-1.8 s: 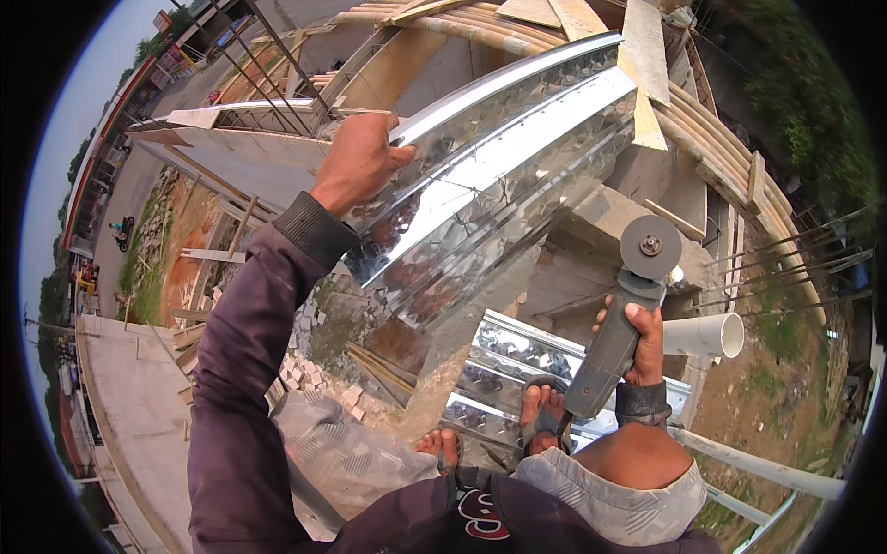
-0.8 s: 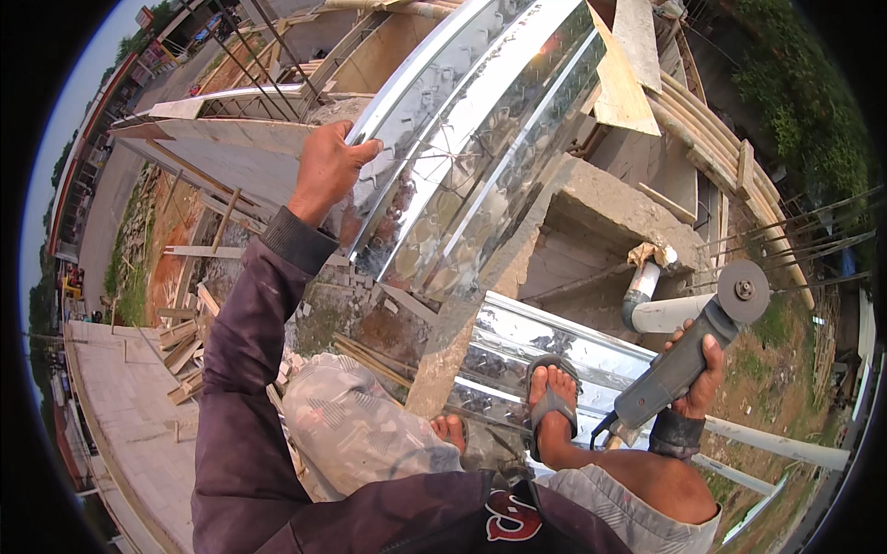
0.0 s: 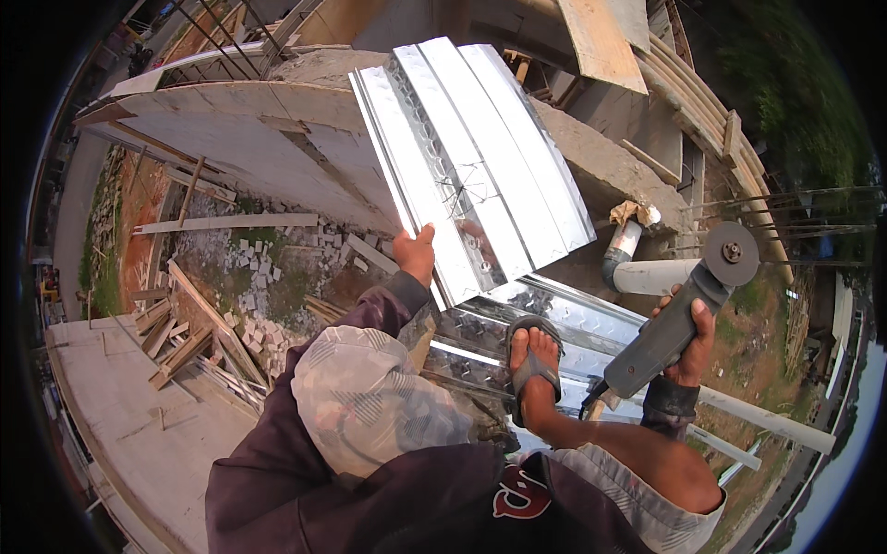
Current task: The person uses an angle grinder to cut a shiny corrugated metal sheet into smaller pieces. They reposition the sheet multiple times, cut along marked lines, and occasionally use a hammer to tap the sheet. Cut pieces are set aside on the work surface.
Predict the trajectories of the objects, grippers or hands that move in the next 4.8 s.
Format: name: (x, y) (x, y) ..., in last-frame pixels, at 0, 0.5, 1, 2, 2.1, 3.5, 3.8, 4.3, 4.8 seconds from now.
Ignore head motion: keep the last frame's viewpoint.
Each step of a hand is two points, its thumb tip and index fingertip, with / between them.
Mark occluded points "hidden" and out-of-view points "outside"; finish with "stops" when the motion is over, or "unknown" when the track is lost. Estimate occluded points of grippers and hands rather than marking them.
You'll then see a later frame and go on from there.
shiny corrugated metal sheet: (471, 166) (476, 173) (490, 171) stops
angle grinder: (679, 319) (661, 308) (659, 293) (714, 363) (713, 363) (524, 524) (515, 522) hidden hidden
left hand: (432, 223)/(428, 232) (463, 260)/(446, 277) (589, 374)/(585, 334) (645, 428)/(656, 388) (654, 431)/(663, 393) (606, 378)/(610, 367) (626, 380)/(630, 371) (683, 511)/(696, 499) (582, 387)/(605, 379)
right hand: (698, 303)/(681, 287) (677, 290)/(665, 276) (664, 277)/(680, 263) (731, 336)/(746, 324) (725, 341)/(739, 328) (530, 519)/(524, 526) (525, 517)/(514, 528) (578, 502)/(580, 504) (583, 403)/(605, 399)

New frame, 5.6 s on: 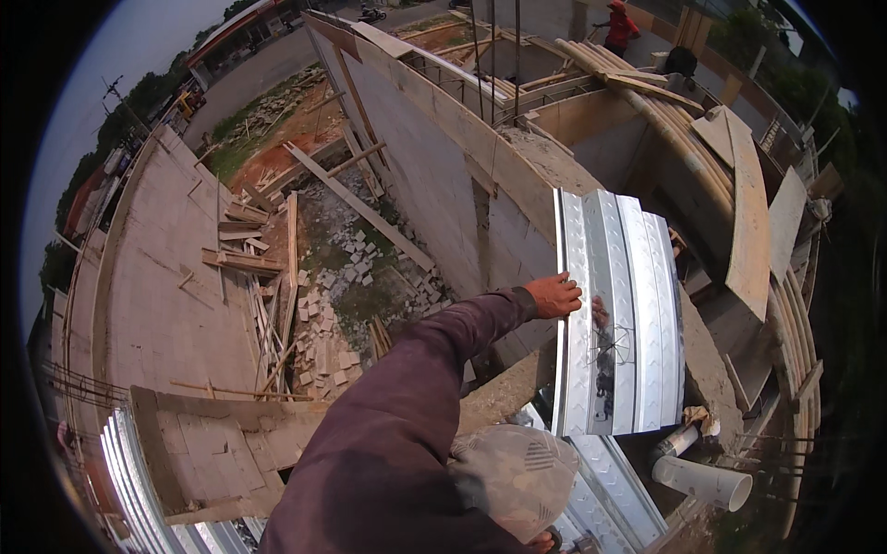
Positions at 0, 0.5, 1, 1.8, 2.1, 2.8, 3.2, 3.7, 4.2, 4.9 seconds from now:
shiny corrugated metal sheet: (619, 316) hidden hidden (576, 382) (573, 391) (592, 409) (576, 411) stops
wooden-handled hammer: hidden outside outside (771, 480) (768, 481) (746, 469) (696, 423) (687, 443) (658, 447) (681, 444)
left hand: (571, 307)/(571, 302) (671, 254)/(682, 240) unknown
right hand: (572, 539)/(583, 551) (555, 551)/outside (557, 546)/(565, 553) (793, 446)/(777, 446) (800, 434)/(778, 439) (755, 476)/(770, 466) (683, 428)/(699, 425) (670, 462)/(691, 434) (639, 480)/(653, 458) (669, 471)/(677, 459)

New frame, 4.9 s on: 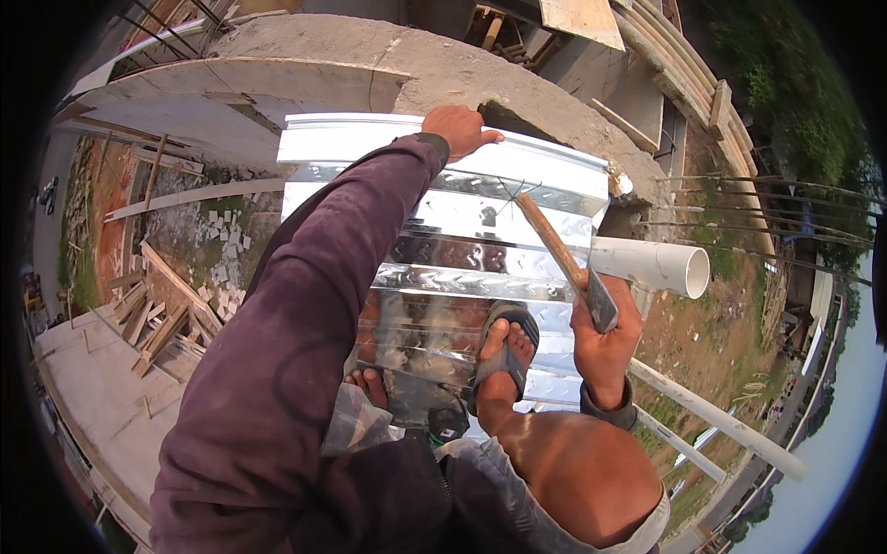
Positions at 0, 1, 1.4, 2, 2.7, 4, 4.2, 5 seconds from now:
wooden-handled hammer: (568, 263) (573, 282) (564, 280) (616, 300) (553, 221) (540, 220) (515, 255) (555, 240)
left hand: (501, 141)/(464, 142) (495, 133)/(458, 137) (486, 127)/(452, 133) (483, 128)/(452, 133) (492, 128)/(457, 133) stops
right hand: (578, 292)/(581, 274) (576, 305)/(579, 278) (572, 312)/(580, 292) (612, 288)/(600, 287) (553, 231)/(553, 228) (547, 240)/(549, 231) (536, 261)/(535, 251) (544, 261)/(555, 257)

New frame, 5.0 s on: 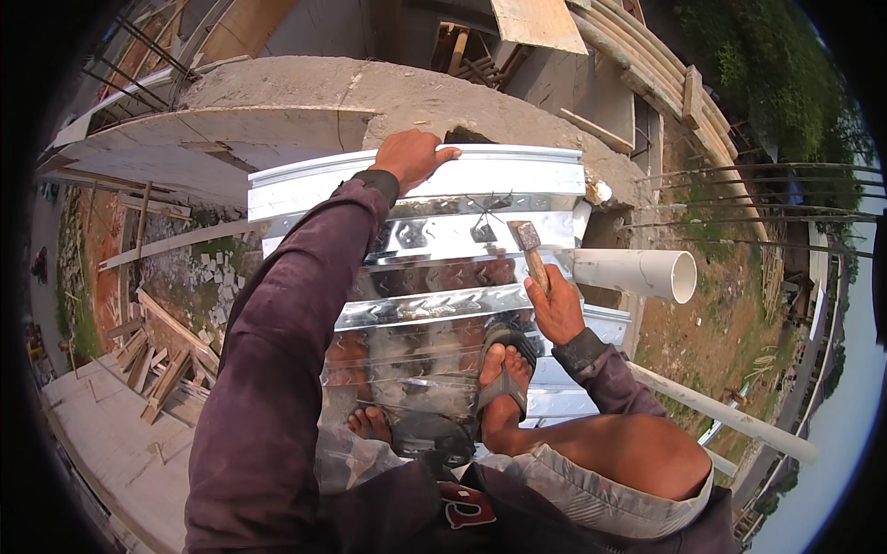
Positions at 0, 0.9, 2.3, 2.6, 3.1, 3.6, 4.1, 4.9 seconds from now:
shiny corrugated metal sheet: (430, 274) (509, 178) (397, 205) (428, 243) (410, 282) stops
angle grinder: hidden hidden (529, 530) (503, 519) (556, 505) (716, 425) (683, 438) (696, 406)
wooden-handled hammer: (535, 263) (578, 389) (572, 403) stops
left hand: (460, 153)/(426, 167) (351, 176)/(358, 156) (266, 233)/(298, 219) (334, 162)/(377, 144) (587, 342)/(592, 326) (665, 472)/(670, 427) (627, 464)/(638, 428) (467, 334)/(479, 300)
right hand: (528, 284)/(539, 278) (556, 391)/(574, 394) (563, 499)/(569, 499) (513, 531)/(496, 537) (589, 506)/(588, 503) (733, 397)/(738, 364) (733, 385)/(701, 330) (718, 362)/(704, 322)

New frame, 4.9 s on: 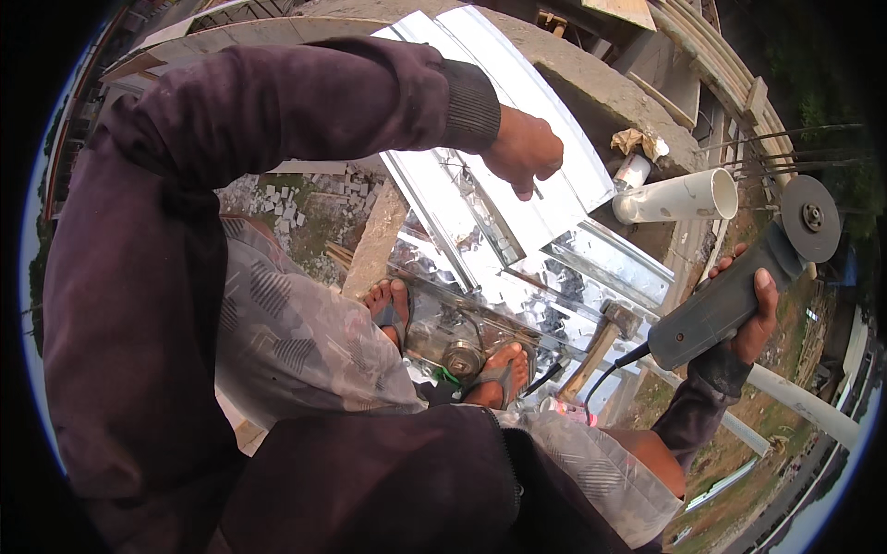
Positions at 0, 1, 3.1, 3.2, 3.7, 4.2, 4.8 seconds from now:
shiny corrugated metal sheet: (492, 138) (470, 90) (541, 57) (539, 56) (543, 42) (542, 39) (547, 32)
angle grinder: (741, 284) (622, 244) (557, 240) (556, 238) (555, 231) stops
left hand: (515, 199)/(532, 178) (398, 42)/(391, 35) (479, 26)/(479, 20) (479, 26)/(479, 21) (481, 22)/(476, 20) (480, 24)/(475, 21) (485, 23)/(483, 22)
right hand: (762, 273)/(746, 243) (608, 254)/(644, 205) (544, 244)/(586, 196) stops

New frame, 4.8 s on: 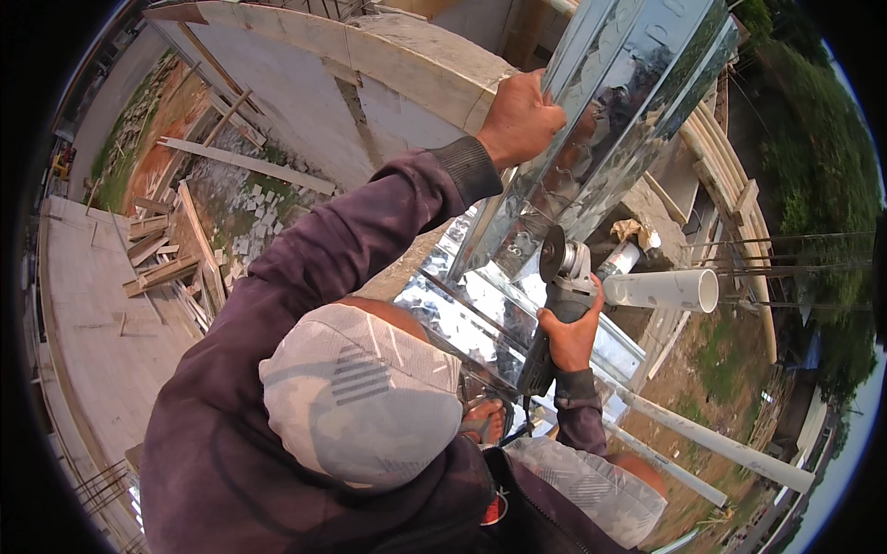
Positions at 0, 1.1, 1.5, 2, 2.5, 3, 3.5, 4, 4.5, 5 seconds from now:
shiny corrugated metal sheet: (603, 132) (611, 114) (611, 114) (613, 124) (613, 120) (615, 118) (620, 111) (621, 113) (608, 127) (589, 135)
left hand: (559, 111)/(556, 109) (568, 114)/(567, 105) (569, 114)/(573, 105) (563, 115)/(564, 110) (566, 116)/(568, 111) (570, 117)/(574, 111) (570, 117)/(576, 110) (570, 119)/(576, 111) (555, 116)/(558, 111) (544, 112)/(550, 109)

